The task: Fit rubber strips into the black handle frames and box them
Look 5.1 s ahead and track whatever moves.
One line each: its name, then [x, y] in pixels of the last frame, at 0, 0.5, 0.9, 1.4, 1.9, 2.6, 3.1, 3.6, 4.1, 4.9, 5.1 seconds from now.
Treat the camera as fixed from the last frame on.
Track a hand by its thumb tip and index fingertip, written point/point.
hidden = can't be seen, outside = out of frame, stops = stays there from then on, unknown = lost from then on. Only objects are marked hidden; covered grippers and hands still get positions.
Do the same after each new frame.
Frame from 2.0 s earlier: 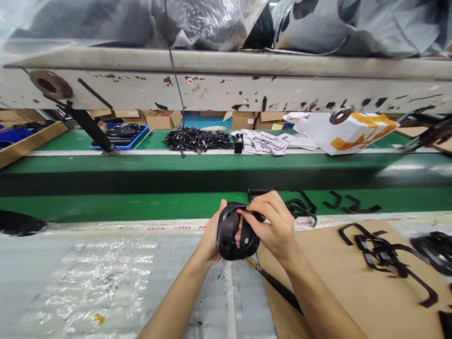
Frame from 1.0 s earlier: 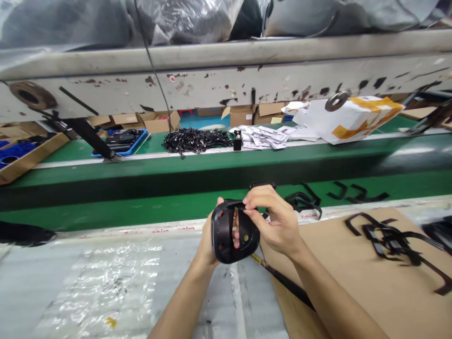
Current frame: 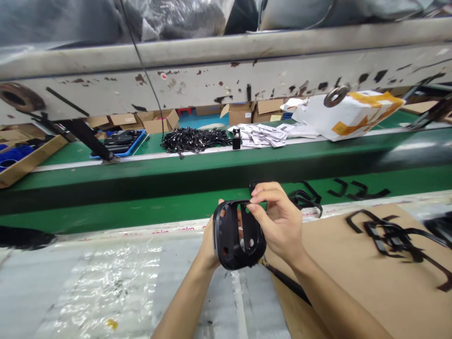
black plastic handle frame: [238, 235] [240, 235] [239, 233] [230, 231] [245, 225] [246, 226] [247, 225] [249, 218] [251, 215] [236, 251] [234, 257]
left hand: [225, 199]/[233, 217] [226, 198]/[237, 224] [224, 197]/[238, 220] [211, 196]/[218, 215] [221, 197]/[231, 214] [223, 200]/[227, 219] [220, 199]/[224, 221] [220, 196]/[232, 220] [233, 203]/[241, 213] [226, 214]/[220, 210] [225, 215]/[222, 214]
right hand: [251, 202]/[251, 203] [255, 202]/[249, 207] [251, 202]/[246, 210] [232, 235]/[238, 182] [244, 231]/[233, 191] [248, 242]/[234, 189] [249, 236]/[232, 192] [251, 221]/[241, 184] [247, 229]/[245, 177] [236, 219]/[231, 215] [234, 223]/[227, 214]

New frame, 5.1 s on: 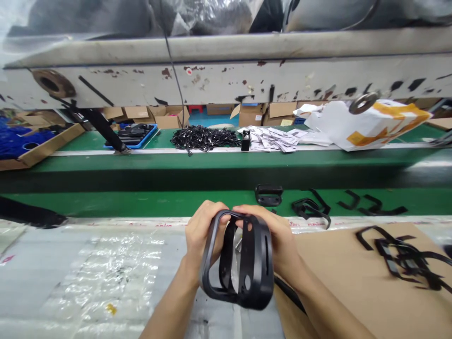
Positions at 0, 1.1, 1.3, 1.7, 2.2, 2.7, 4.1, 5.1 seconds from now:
black plastic handle frame: [239, 259] [258, 247] [227, 253] [217, 253] [220, 260] [215, 264] [217, 267] [215, 271]
yellow-tipped mallet: [282, 286] [282, 286] [282, 286] [267, 264] [257, 300] [262, 303] [294, 284] [256, 326]
left hand: [232, 215]/[229, 213] [253, 297]/[243, 284] [205, 237]/[204, 258] [216, 236]/[205, 250] [219, 245]/[211, 263] [218, 246]/[207, 268] stops
right hand: [240, 224]/[235, 215] [245, 221]/[246, 221] [251, 246]/[250, 251] [278, 282]/[279, 284] [259, 311]/[253, 305] [264, 324]/[264, 314] [288, 329]/outside [256, 335]/outside

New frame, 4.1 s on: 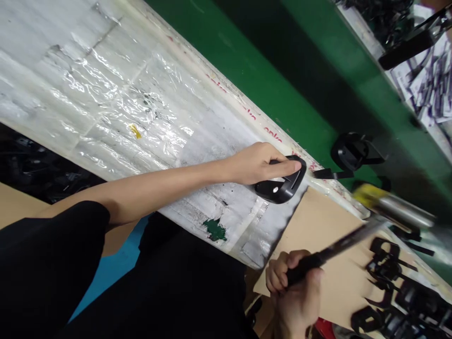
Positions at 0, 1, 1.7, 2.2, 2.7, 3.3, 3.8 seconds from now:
black plastic handle frame: [280, 180] [277, 182] [264, 168] [283, 169] [284, 176] [279, 175] [281, 174]
yellow-tipped mallet: [343, 245] [263, 231] [316, 243] [271, 218] [282, 221] [334, 228] [302, 222]
left hand: [299, 165]/[263, 171] [302, 165]/[266, 169] [306, 75]/[240, 134] [298, 152]/[256, 158] [302, 160]/[268, 172] [296, 151]/[264, 164] [299, 152]/[265, 165]
right hand: [308, 260]/[283, 264] [265, 237]/[251, 253] [301, 267]/[274, 269] [266, 239]/[255, 229] [281, 239]/[272, 229] [298, 246]/[285, 233] [289, 250]/[276, 238]

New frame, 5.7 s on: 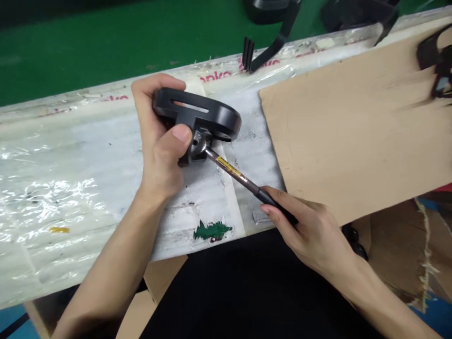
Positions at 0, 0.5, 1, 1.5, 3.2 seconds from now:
black plastic handle frame: [196, 118] [196, 118] [201, 126] [195, 137] [196, 148]
yellow-tipped mallet: [242, 179] [245, 179] [249, 182] [259, 191] [248, 186]
left hand: [192, 141]/[186, 93] [192, 148]/[181, 95] [200, 155]/[187, 106] [198, 148]/[168, 133] [192, 141]/[152, 166]
right hand: [264, 207]/[257, 190] [267, 205]/[258, 189] [271, 204]/[261, 202] [288, 219]/[275, 204] [270, 210]/[264, 232]

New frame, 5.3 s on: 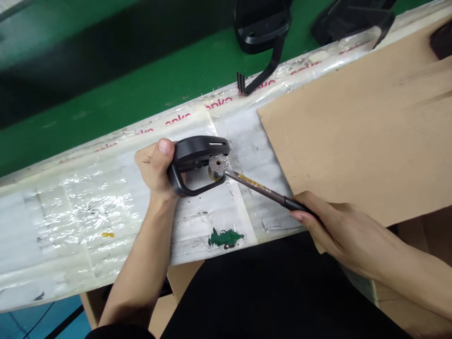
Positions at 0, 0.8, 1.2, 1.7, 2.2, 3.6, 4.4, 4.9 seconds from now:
black plastic handle frame: [198, 160] [203, 162] [200, 160] [208, 164] [218, 171] [208, 176] [207, 182] [203, 185]
yellow-tipped mallet: [263, 190] [267, 190] [264, 189] [271, 202] [279, 189] [278, 192] stops
left hand: [165, 137]/[168, 172] [181, 143]/[166, 171] [175, 148]/[170, 174] [226, 204]/[205, 138] [235, 205]/[227, 131] [211, 221]/[230, 141] [211, 227]/[231, 146] [197, 234]/[227, 143]
right hand: [291, 214]/[293, 213] [295, 212]/[306, 221] [287, 209]/[299, 221] [290, 218]/[298, 232] [309, 207]/[299, 206] [319, 206]/[309, 201] [322, 211]/[320, 211] [318, 212]/[349, 219]

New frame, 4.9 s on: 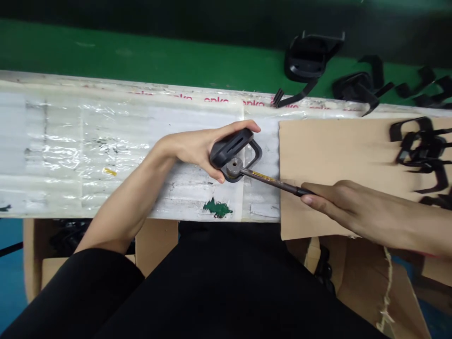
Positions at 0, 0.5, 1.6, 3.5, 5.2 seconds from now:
black plastic handle frame: [234, 153] [235, 143] [236, 129] [239, 146] [230, 135]
yellow-tipped mallet: [275, 183] [278, 187] [291, 194] [296, 185] hidden
left hand: [222, 184]/[260, 133] [226, 180]/[256, 117] [231, 108]/[234, 95] [237, 107]/[233, 138] [220, 97]/[208, 129]
right hand: [301, 197]/[314, 211] [302, 218]/[287, 195] unknown

